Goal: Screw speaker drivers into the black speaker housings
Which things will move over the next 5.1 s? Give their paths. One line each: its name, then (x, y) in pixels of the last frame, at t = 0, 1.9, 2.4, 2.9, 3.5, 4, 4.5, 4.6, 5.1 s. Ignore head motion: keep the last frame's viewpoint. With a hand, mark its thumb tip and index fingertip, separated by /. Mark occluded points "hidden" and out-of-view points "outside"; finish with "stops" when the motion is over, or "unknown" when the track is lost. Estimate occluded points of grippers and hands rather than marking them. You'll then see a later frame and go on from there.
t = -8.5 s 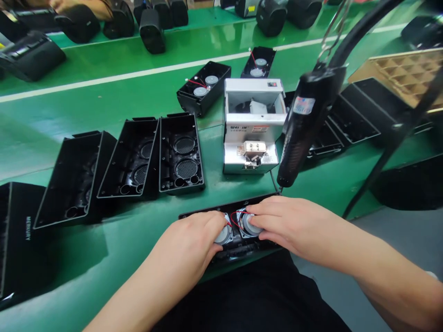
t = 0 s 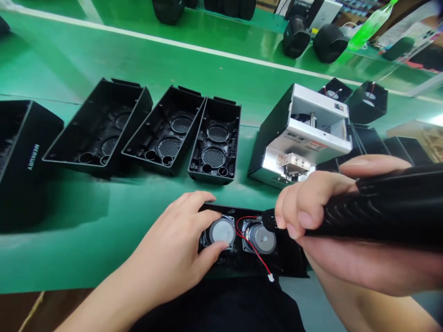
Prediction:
black electric screwdriver: (381, 208) hidden hidden hidden hidden outside outside outside outside
left hand: (220, 238)/(222, 223) (219, 238)/(223, 217) (221, 241)/(222, 219) (255, 243)/(245, 252) (264, 223)/(260, 234) (281, 191)/(294, 179) (219, 242)/(227, 228) (218, 244)/(227, 228) (214, 252)/(226, 230)

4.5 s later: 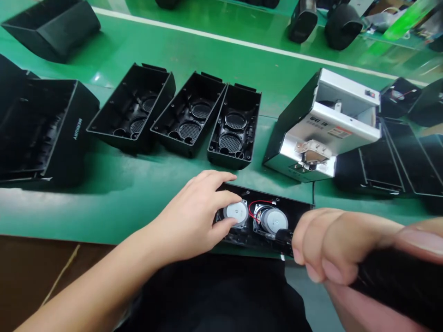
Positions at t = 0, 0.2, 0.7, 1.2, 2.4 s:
black electric screwdriver: (388, 277) (373, 271) outside hidden hidden
left hand: (232, 216)/(240, 205) (231, 218)/(240, 205) (227, 225)/(239, 207) (218, 217)/(235, 202) (215, 211)/(235, 197)
right hand: (379, 298)/(402, 262) (344, 311)/(326, 253) (325, 306)/(316, 331) unknown

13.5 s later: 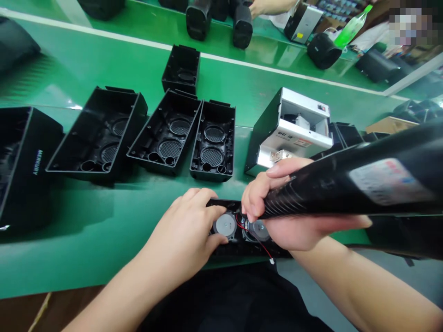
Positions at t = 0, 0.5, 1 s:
black electric screwdriver: (353, 184) (337, 185) hidden
right hand: (393, 219)/(276, 175) (321, 237)/(264, 183) unknown

